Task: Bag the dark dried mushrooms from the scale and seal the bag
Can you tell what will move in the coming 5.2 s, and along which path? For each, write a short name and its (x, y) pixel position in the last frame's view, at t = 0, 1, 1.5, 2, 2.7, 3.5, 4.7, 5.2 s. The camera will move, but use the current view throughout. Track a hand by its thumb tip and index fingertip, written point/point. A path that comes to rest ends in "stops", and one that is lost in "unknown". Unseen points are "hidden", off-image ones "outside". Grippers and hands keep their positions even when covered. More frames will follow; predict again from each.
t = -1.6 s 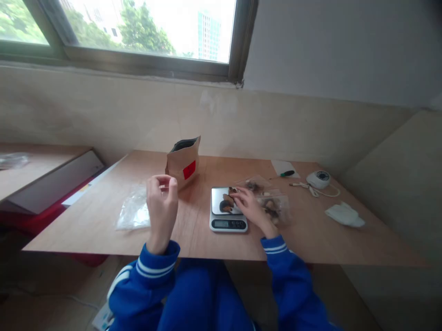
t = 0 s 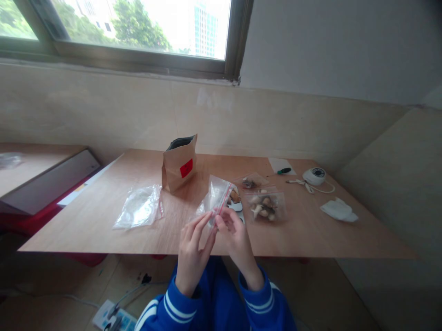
clear zip bag with red seal line: (215, 201) (194, 212) (188, 211) (196, 213) (200, 218) (203, 219) hidden hidden
handful of dark dried mushrooms: (235, 206) (235, 206) (223, 200) (222, 197) (234, 189) (209, 207) hidden hidden
handful of brown dried mushrooms: (235, 196) (235, 196) (235, 196) (235, 196) (235, 196) (235, 196) (235, 196) (222, 196)
left hand: (213, 233)/(212, 214) (178, 218)/(178, 206) (184, 211)/(181, 213) (185, 205)/(183, 209) (189, 208)/(189, 210) (190, 208)/(192, 204) unknown
right hand: (219, 216)/(214, 210) (225, 212)/(222, 205) (223, 204)/(221, 194) (224, 203)/(222, 193) (231, 193)/(235, 186) (214, 212)/(208, 195) (220, 195)/(218, 186) (221, 195)/(218, 191)

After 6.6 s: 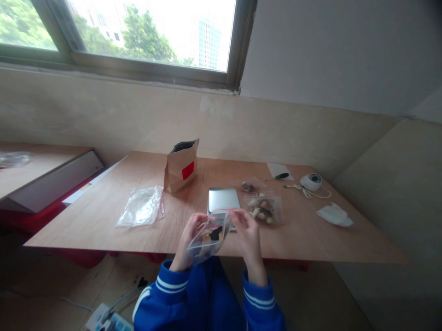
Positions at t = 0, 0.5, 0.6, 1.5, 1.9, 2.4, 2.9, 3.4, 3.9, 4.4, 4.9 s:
clear zip bag with red seal line: (210, 236) (231, 226) (233, 223) (232, 228) (232, 229) (234, 230) (234, 232) (233, 231) (228, 232) (229, 236) (225, 236)
left hand: (199, 216)/(205, 219) (211, 211)/(218, 215) (212, 206)/(218, 211) (208, 215)/(211, 215) (208, 216)/(211, 216) (211, 218)/(211, 221) (210, 219)/(212, 222) (217, 225)/(216, 220) (212, 221)/(212, 221) (211, 224)/(209, 224) (207, 222)/(206, 223)
right hand: (231, 212)/(229, 212) (255, 213)/(251, 213) (259, 214)/(254, 212) (265, 220)/(256, 220) (265, 220)/(261, 217) (266, 221)/(263, 220) (267, 221)/(264, 219) (264, 218)/(263, 216) (252, 221)/(248, 216) (254, 223)/(251, 224) (249, 223)/(245, 223)

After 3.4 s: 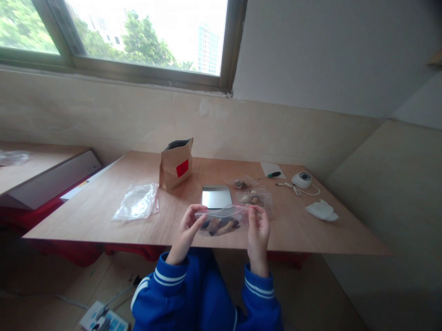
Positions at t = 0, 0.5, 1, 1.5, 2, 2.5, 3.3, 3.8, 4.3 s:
clear zip bag with red seal line: (221, 222) (216, 222) (217, 226) (213, 225) (214, 225) (214, 228) stops
left hand: (206, 215)/(206, 211) (202, 212)/(202, 212) (200, 214)/(199, 215) (197, 213)/(196, 214) (201, 216)/(201, 217) (201, 219)/(199, 222) (204, 221)/(204, 222) (202, 221)/(198, 228) (203, 220)/(201, 224)
right hand: (250, 210)/(250, 208) (239, 213)/(236, 209) (241, 214)/(238, 216) (236, 214)/(233, 215) (231, 214)/(230, 214) (233, 215)/(233, 218) (227, 218)/(227, 220) (226, 220)/(226, 220) (222, 221)/(222, 221)

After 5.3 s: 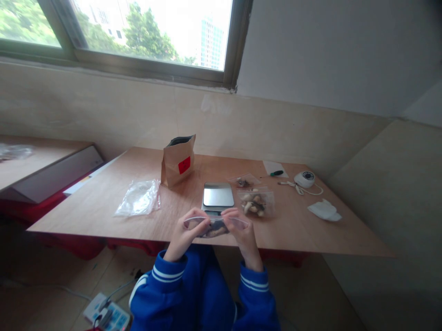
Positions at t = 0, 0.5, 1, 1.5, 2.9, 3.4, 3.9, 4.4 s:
clear zip bag with red seal line: (215, 227) (214, 229) (215, 227) (213, 227) (243, 217) (261, 215) (259, 211) (259, 211)
left hand: (209, 220)/(207, 221) (213, 225)/(215, 223) (212, 222)/(213, 223) (211, 220)/(212, 221) (197, 210)/(199, 212) (185, 208)/(185, 212) (184, 192)/(160, 182) (176, 185)/(167, 176)
right hand: (225, 219)/(223, 221) (219, 222)/(218, 221) (220, 222)/(221, 223) (218, 219)/(219, 219) (252, 213)/(258, 209) (269, 205)/(289, 203) (255, 205)/(259, 198) (240, 196)/(236, 185)

